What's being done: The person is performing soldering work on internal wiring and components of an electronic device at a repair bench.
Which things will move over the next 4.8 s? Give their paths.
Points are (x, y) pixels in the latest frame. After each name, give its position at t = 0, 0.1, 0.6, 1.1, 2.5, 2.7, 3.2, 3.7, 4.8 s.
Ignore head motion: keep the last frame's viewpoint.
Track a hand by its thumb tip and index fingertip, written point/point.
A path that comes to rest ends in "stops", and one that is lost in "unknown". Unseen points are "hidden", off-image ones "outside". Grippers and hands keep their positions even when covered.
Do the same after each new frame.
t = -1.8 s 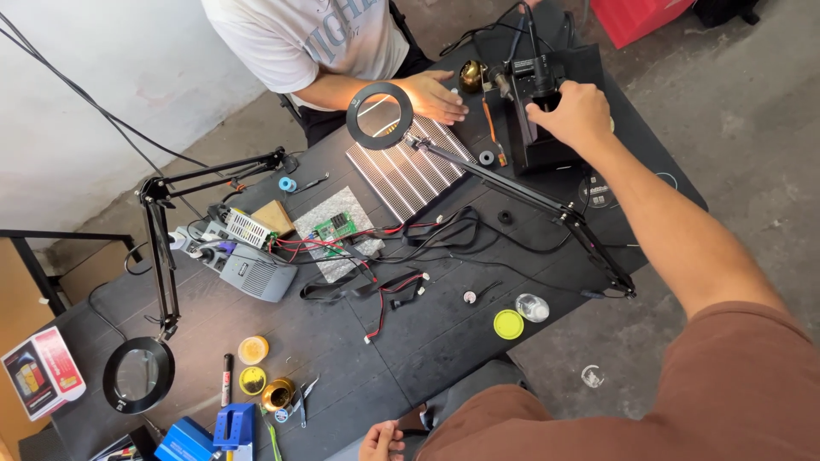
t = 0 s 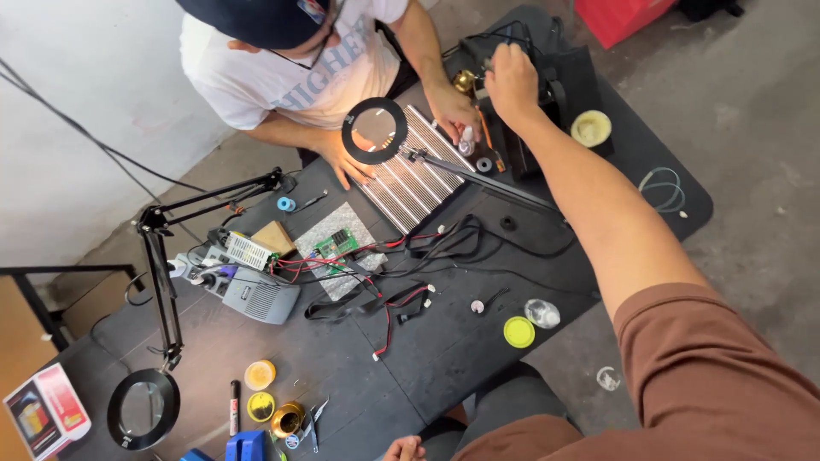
black corded hot air gun: hidden hidden hidden (611, 29) (520, 51) (530, 38) (536, 29) (536, 32) outside
left hand: (411, 435)/(420, 438) (411, 433)/(420, 436) (473, 328)/(473, 321) (563, 26)/(538, 67) (519, 33)/(500, 53) (528, 26)/(511, 44) (532, 18)/(513, 43) (524, 13)/(506, 42) outside/(530, 16)
right hand: (492, 72)/(498, 66) (494, 70)/(501, 65) (536, 86)/(547, 89) (586, 59)/(602, 56) (630, 28)/(619, 29) (614, 37)/(604, 37) (614, 43)/(606, 48) (597, 8)/(585, 5) (539, 3)/(534, 13)

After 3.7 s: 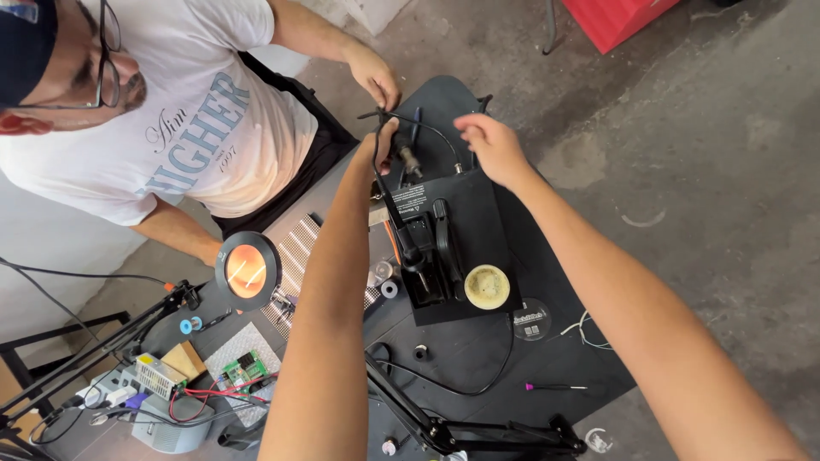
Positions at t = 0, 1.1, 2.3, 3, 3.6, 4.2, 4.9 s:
black corded hot air gun: (405, 154) (415, 118) (705, 149) outside outside (652, 380) (550, 329)
left hand: (397, 120)/(392, 142) (404, 102)/(413, 116) (377, 162)/(383, 150) outside/(647, 453) outside/(626, 458) outside outside
right hand: (472, 130)/(457, 124) (404, 116)/(408, 121) (691, 156)/(690, 148) outside outside (667, 386)/(669, 370) (543, 334)/(557, 315)

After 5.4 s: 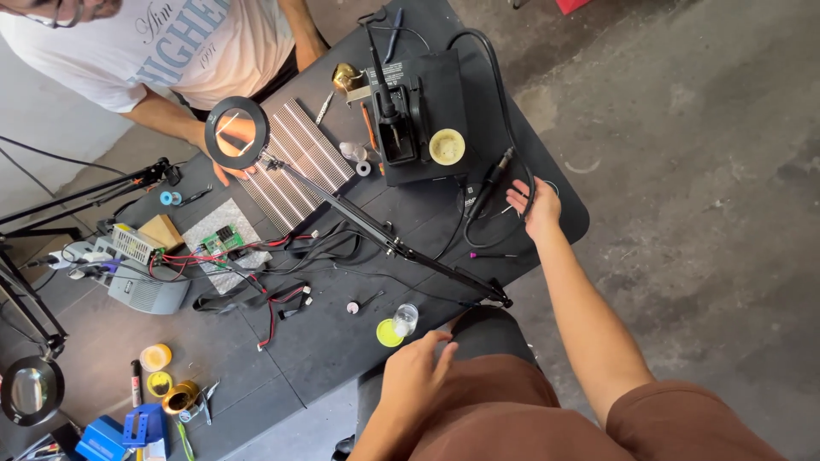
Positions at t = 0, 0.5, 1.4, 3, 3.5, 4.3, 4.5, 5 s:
black corded hot air gun: (491, 183) (475, 188) (476, 208) hidden hidden hidden hidden hidden
left hand: (452, 348)/(448, 339) (434, 353)/(432, 350) (403, 380)/(401, 377) unknown
right hand: (541, 185)/(531, 180) (540, 192)/(541, 180) (540, 211)/(552, 205) (469, 53)/(478, 60) (533, 81)/(532, 93) (671, 156)/(640, 163) (658, 138)/(629, 151) (639, 97)/(607, 115)

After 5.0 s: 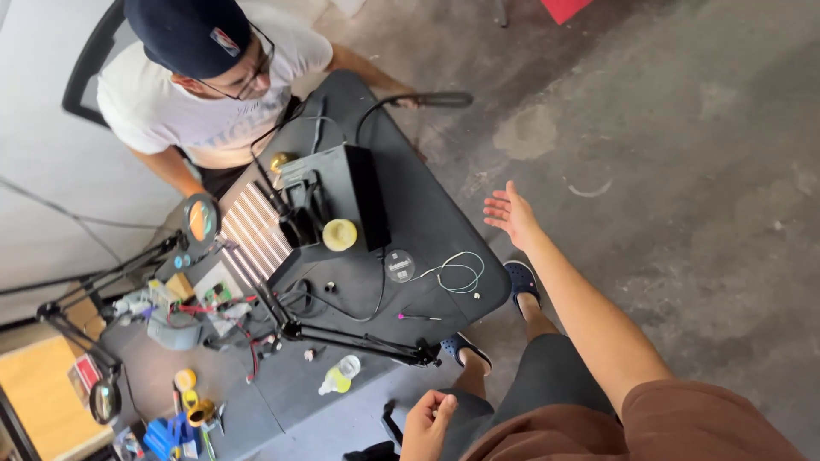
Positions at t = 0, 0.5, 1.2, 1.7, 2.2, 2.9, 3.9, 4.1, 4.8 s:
left hand: (452, 395)/(453, 411) (426, 408)/(438, 409) outside outside outside outside outside outside (381, 442)/(389, 451)
right hand: (511, 182)/(493, 195) (434, 286)/(450, 336) outside outside outside outside outside outside (331, 248)/(337, 248)

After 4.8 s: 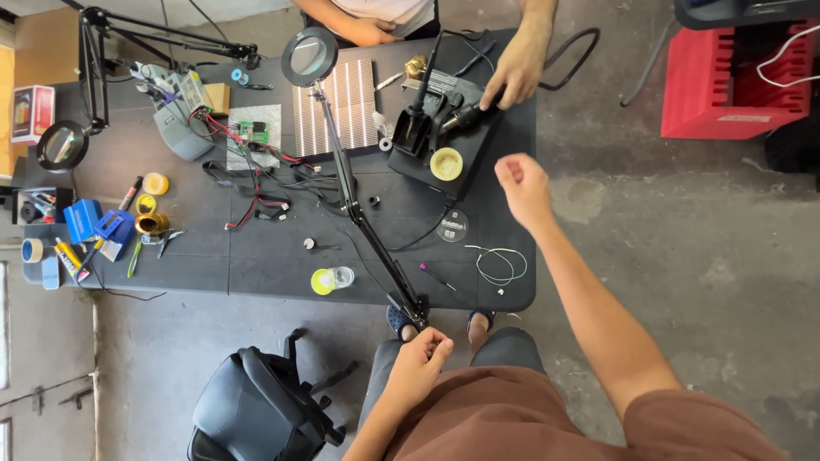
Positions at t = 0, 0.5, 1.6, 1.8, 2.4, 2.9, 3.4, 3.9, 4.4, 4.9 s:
black corded hot air gun: (469, 115) (469, 115) (457, 98) (454, 97) (460, 95) (464, 97) (460, 107) (476, 111) (475, 103) (472, 106)
open tub of pale yellow flux: (446, 164) (446, 164) (422, 195) (414, 216) stops
left hand: (448, 342)/(448, 354) (437, 335)/(437, 346) (439, 195)/(407, 194) (430, 214)/(402, 217) (431, 160)/(420, 152) (442, 141)/(432, 142) stops
right hand: (500, 166)/(498, 168) (478, 123)/(485, 122) (460, 98)/(469, 110) (458, 97)/(470, 109) (462, 93)/(472, 108) (461, 99)/(471, 113) (461, 107)/(476, 108) (471, 105)/(485, 110) (471, 96)/(496, 99) (463, 99)/(487, 105)

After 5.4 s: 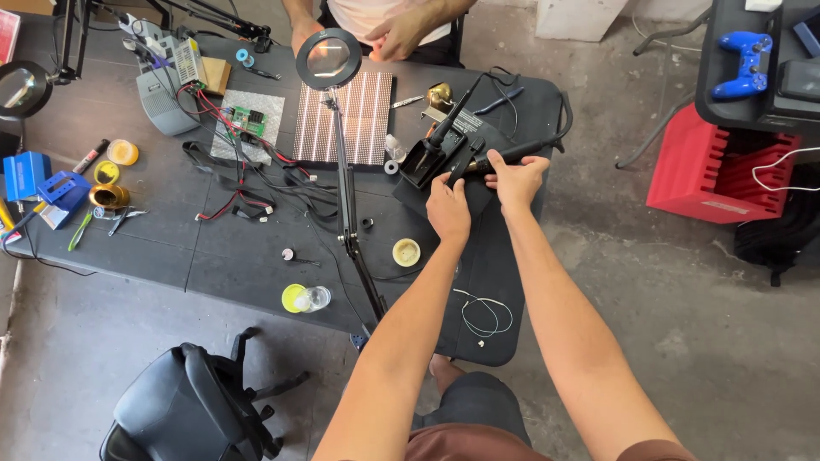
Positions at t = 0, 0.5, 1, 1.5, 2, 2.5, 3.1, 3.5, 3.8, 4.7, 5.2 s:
black corded hot air gun: (502, 159) (502, 164) (494, 150) (494, 150) (494, 150) (488, 152) (487, 151) (491, 154) (496, 160) (462, 293) (433, 315)
left hand: (459, 180)/(449, 178) (462, 188)/(448, 176) (460, 240)/(455, 232) (474, 339)/(475, 342) (466, 359)/(467, 362) (460, 359)/(461, 363) (452, 297)/(453, 295) (451, 316)/(450, 314) (447, 336)/(448, 340) (448, 310)/(450, 307) (440, 311)/(440, 314)
right hand: (492, 153)/(522, 162) (496, 158)/(517, 169) (499, 153)/(519, 118) (506, 167)/(510, 136) (500, 155)/(499, 138) (501, 156)/(501, 139) (501, 154)/(495, 138) (503, 156)/(499, 142) (512, 157)/(502, 147) (469, 307)/(469, 289) (462, 353)/(465, 325)

